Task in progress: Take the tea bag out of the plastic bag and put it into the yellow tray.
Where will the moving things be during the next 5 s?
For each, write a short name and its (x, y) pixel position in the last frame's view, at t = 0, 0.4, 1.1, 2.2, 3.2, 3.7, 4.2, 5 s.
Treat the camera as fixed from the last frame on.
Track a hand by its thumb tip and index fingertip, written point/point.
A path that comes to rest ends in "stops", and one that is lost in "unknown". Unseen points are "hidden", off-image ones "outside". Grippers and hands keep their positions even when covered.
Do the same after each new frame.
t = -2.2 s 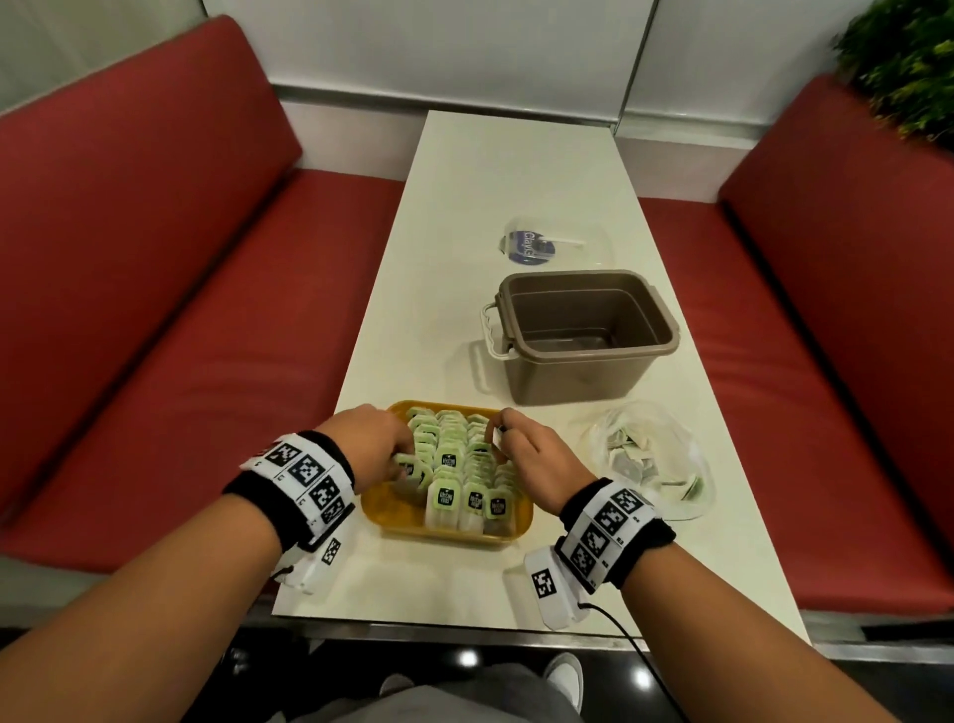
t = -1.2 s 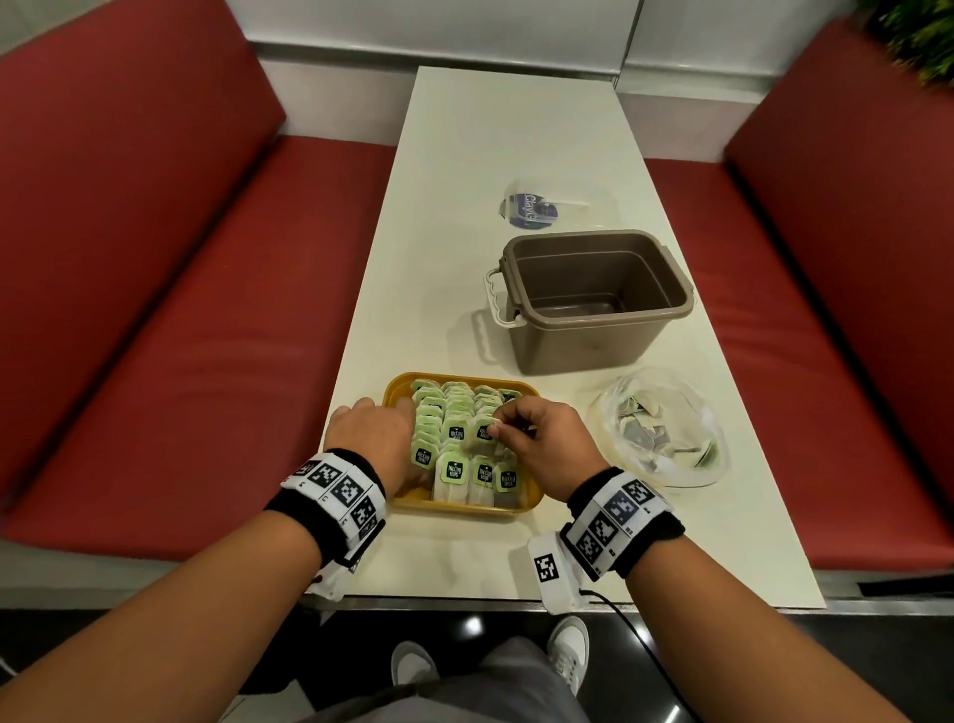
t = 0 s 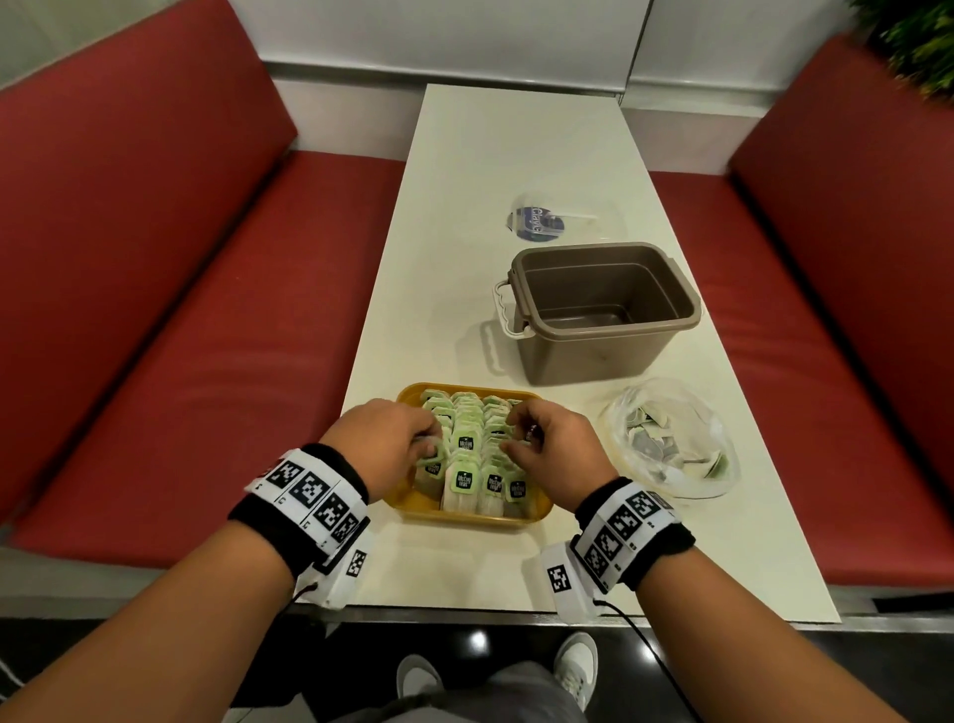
green-tagged tea bag: hidden hidden hidden (711, 460) (774, 420) (752, 421) (713, 409) (546, 423)
green-tagged tea bag: hidden hidden hidden hidden hidden (703, 437) (674, 400) (423, 460)
left hand: (433, 438)/(439, 438) (437, 463)/(426, 458) (430, 468)/(428, 431) (691, 453)/(684, 459) (716, 445)/(703, 457) (704, 425)/(706, 430) (689, 404)/(679, 391) (427, 462)/(427, 441)
right hand: (504, 442)/(507, 426) (545, 436)/(542, 412) (546, 440)/(541, 408) (733, 452)/(707, 437) (757, 427)/(782, 428) (729, 441)/(715, 417) (665, 415)/(671, 410) (531, 436)/(532, 432)

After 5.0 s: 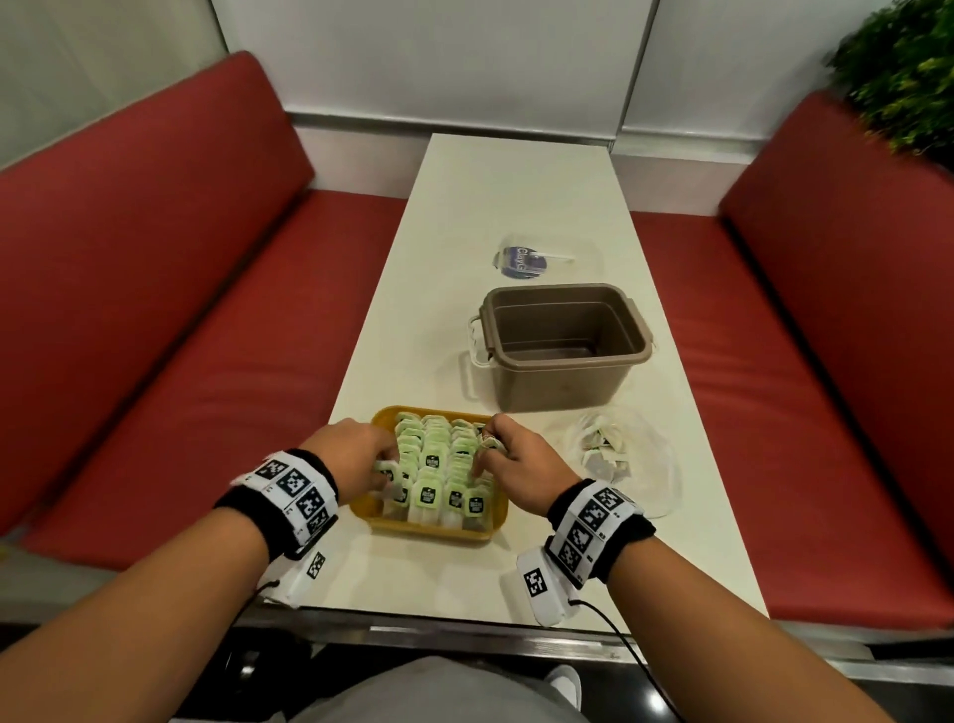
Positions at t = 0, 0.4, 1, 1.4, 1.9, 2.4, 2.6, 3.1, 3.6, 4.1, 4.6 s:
green-tagged tea bag: (492, 444) (475, 455) (473, 458) (468, 459) (435, 463) (385, 492) (395, 502) (398, 493) (432, 490) stops
green-tagged tea bag: (388, 476) (398, 503) (402, 500) (402, 500) hidden hidden hidden hidden hidden hidden hidden
left hand: (390, 477)/(393, 459) (387, 496)/(390, 480) (400, 499)/(401, 448) (406, 502)/(404, 453) (445, 446)/(437, 448) (397, 482)/(401, 470) (400, 501)/(404, 488) (403, 513)/(396, 462) (468, 462)/(441, 424) (607, 458)/(598, 462) (599, 459)/(588, 465)
right hand: (483, 456)/(481, 452) (467, 457)/(471, 455) (474, 457)/(475, 456) (467, 458)/(470, 463) (435, 477)/(453, 481) (465, 461)/(467, 449) (498, 464)/(503, 434) (504, 466)/(505, 436) (541, 449)/(540, 432) (635, 498)/(632, 457) (629, 503)/(632, 453)

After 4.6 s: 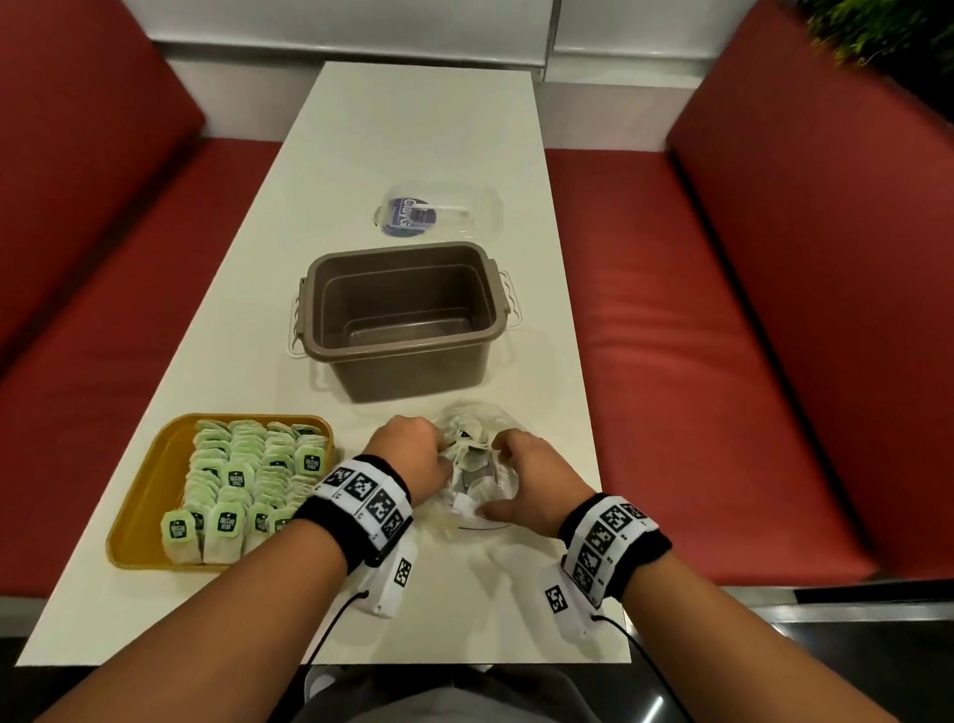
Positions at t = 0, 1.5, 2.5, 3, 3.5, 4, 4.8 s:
green-tagged tea bag: hidden (435, 426) (152, 546) (177, 535) (172, 537) (172, 537) hidden
green-tagged tea bag: hidden hidden (244, 466) (252, 483) (272, 478) (243, 486) (158, 530)
left hand: (446, 458)/(435, 465) (436, 420)/(439, 417) (158, 545)/(182, 518) (191, 537)/(186, 510) (192, 533)/(188, 502) (218, 499)/(212, 473) (161, 519)/(189, 496)
right hand: (476, 508)/(493, 445) (447, 444)/(442, 436) (261, 469)/(264, 484) (263, 474)/(259, 484) (287, 470)/(272, 478) (257, 479)/(263, 483) (284, 465)/(288, 451)

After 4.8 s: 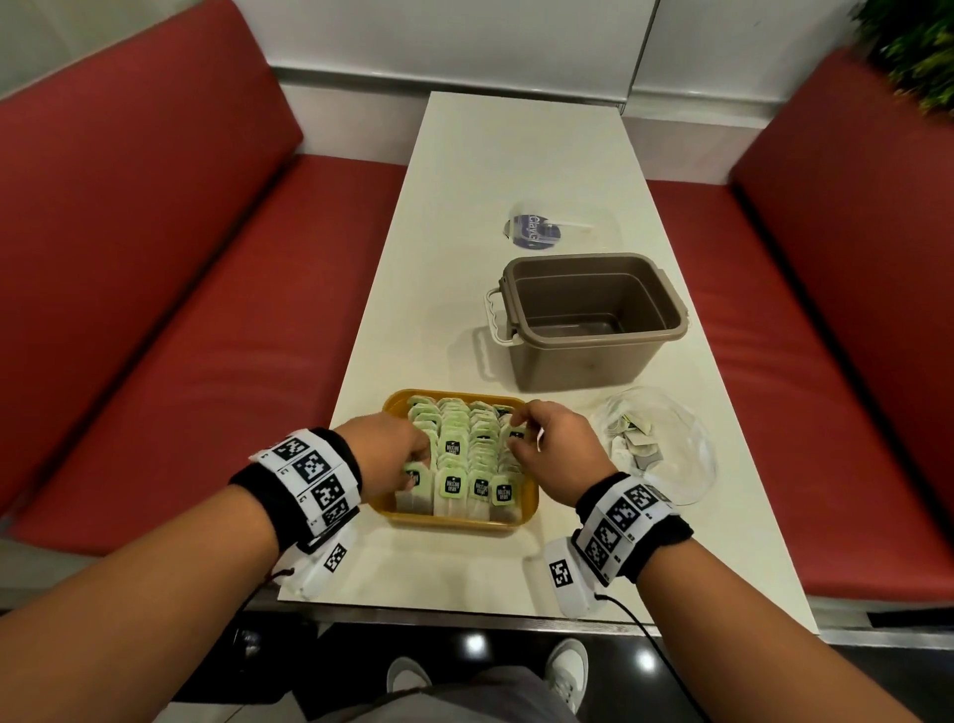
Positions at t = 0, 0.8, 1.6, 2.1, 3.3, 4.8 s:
clear plastic bag: (654, 444) (654, 444) (665, 449) (673, 460) (698, 464) (661, 459)
left hand: (413, 476)/(426, 459) (432, 508)/(419, 449) (631, 436)/(647, 401) (632, 437)/(643, 405) (684, 417)/(692, 413) (653, 445)/(658, 445)
right hand: (511, 436)/(512, 425) (529, 451)/(538, 422) (670, 487)/(676, 429) (680, 480)/(678, 418) (691, 481)/(683, 411) (698, 457)/(673, 430)

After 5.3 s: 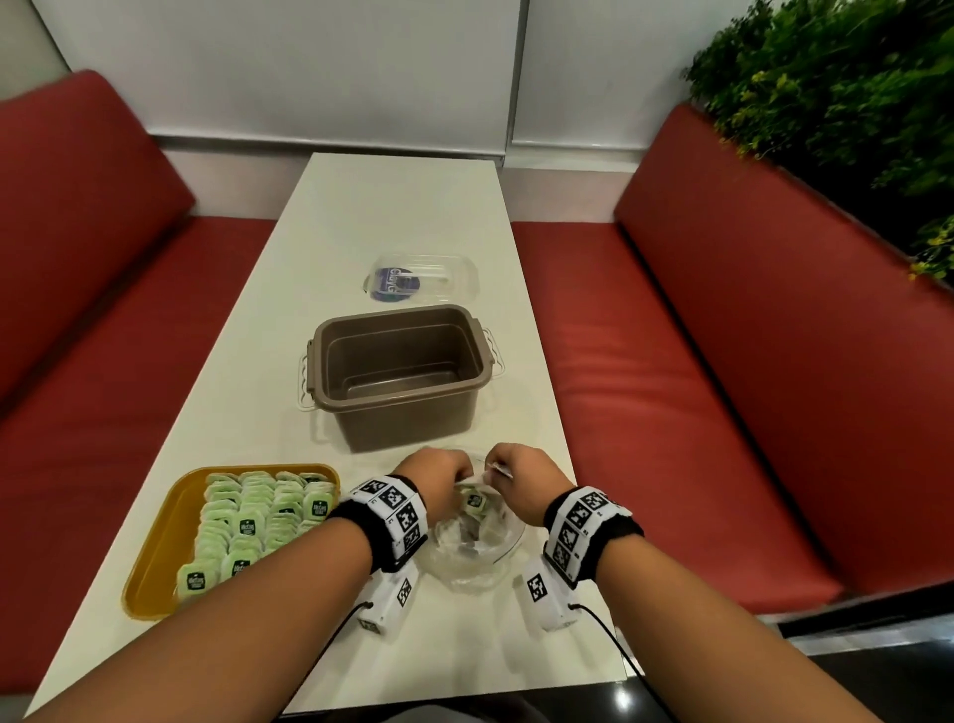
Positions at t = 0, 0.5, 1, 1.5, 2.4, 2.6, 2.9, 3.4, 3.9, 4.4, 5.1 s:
clear plastic bag: (474, 529) (474, 529) (474, 529) (474, 529) (474, 529) (474, 529) (474, 529) (474, 529) (474, 529) (492, 515) (458, 504)
green-tagged tea bag: (474, 504) (397, 468) (276, 487) (233, 579) (217, 579) (217, 579) hidden hidden hidden hidden hidden
green-tagged tea bag: (499, 471) (417, 479) (310, 490) (285, 508) (266, 515) (264, 526) (267, 578) hidden hidden hidden hidden
left hand: (463, 495)/(467, 479) (397, 451)/(396, 451) (277, 480)/(279, 475) (228, 582)/(251, 548) (252, 502)/(249, 504) (255, 536)/(268, 506) (252, 585)/(278, 547) (268, 597)/(275, 535) (425, 484)/(423, 484) (487, 495)/(461, 498) (481, 445)/(480, 442)
right hand: (488, 472)/(487, 473) (390, 485)/(396, 476) (275, 502)/(278, 502) (279, 514)/(281, 518) (259, 537)/(256, 533) (258, 549)/(273, 543) (317, 529)/(331, 487) (321, 536)/(339, 487) (454, 495)/(457, 471) (490, 541)/(504, 492) (497, 494)/(500, 489)

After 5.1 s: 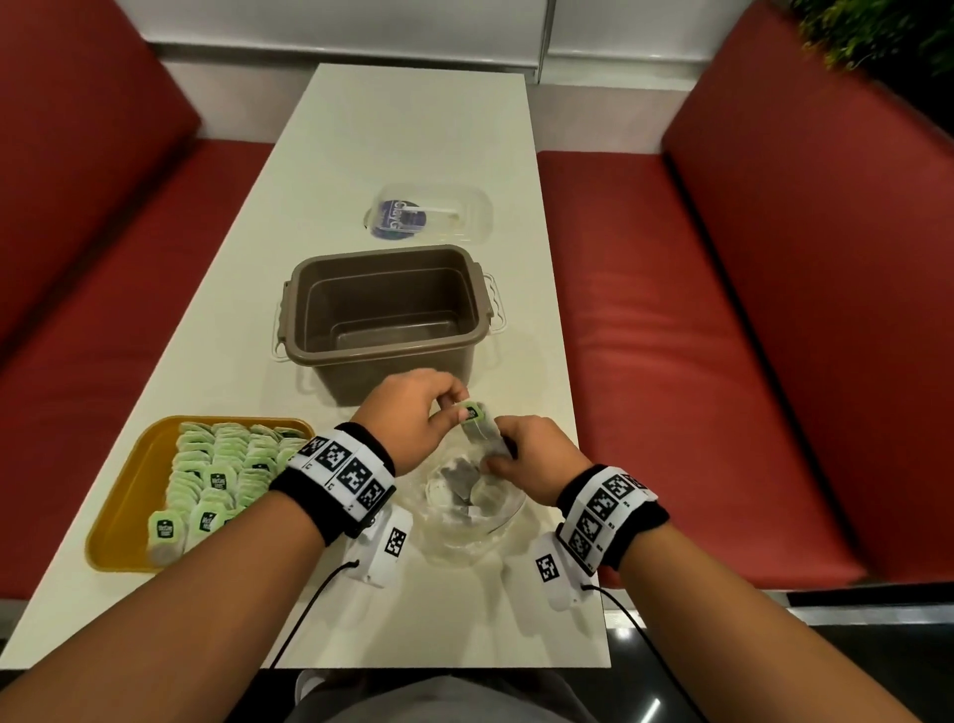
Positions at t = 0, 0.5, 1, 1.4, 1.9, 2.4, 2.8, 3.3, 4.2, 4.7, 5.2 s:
green-tagged tea bag: (477, 422) (434, 425) (348, 427) (259, 464) (272, 532) (264, 531) (264, 531) (264, 531) (264, 531) hidden hidden
green-tagged tea bag: hidden hidden (396, 426) (348, 434) (314, 459) (280, 466) (231, 468) (183, 463) (170, 527) stops
left hand: (469, 410)/(467, 407) (425, 414)/(425, 414) (352, 430)/(354, 422) (255, 474)/(264, 456) (268, 554)/(268, 515) (258, 447)/(261, 434) (205, 455)/(223, 441) (151, 448)/(161, 444) (170, 537)/(173, 479) (443, 454)/(448, 449) (450, 449)/(450, 429)
right hand: (486, 463)/(489, 458) (460, 426)/(447, 418) (357, 444)/(366, 443) (336, 445)/(340, 444) (309, 462)/(308, 465) (275, 463)/(283, 463) (239, 472)/(228, 447) (186, 473)/(199, 464) (299, 474)/(322, 427) (472, 490)/(481, 458) (484, 501)/(496, 453)

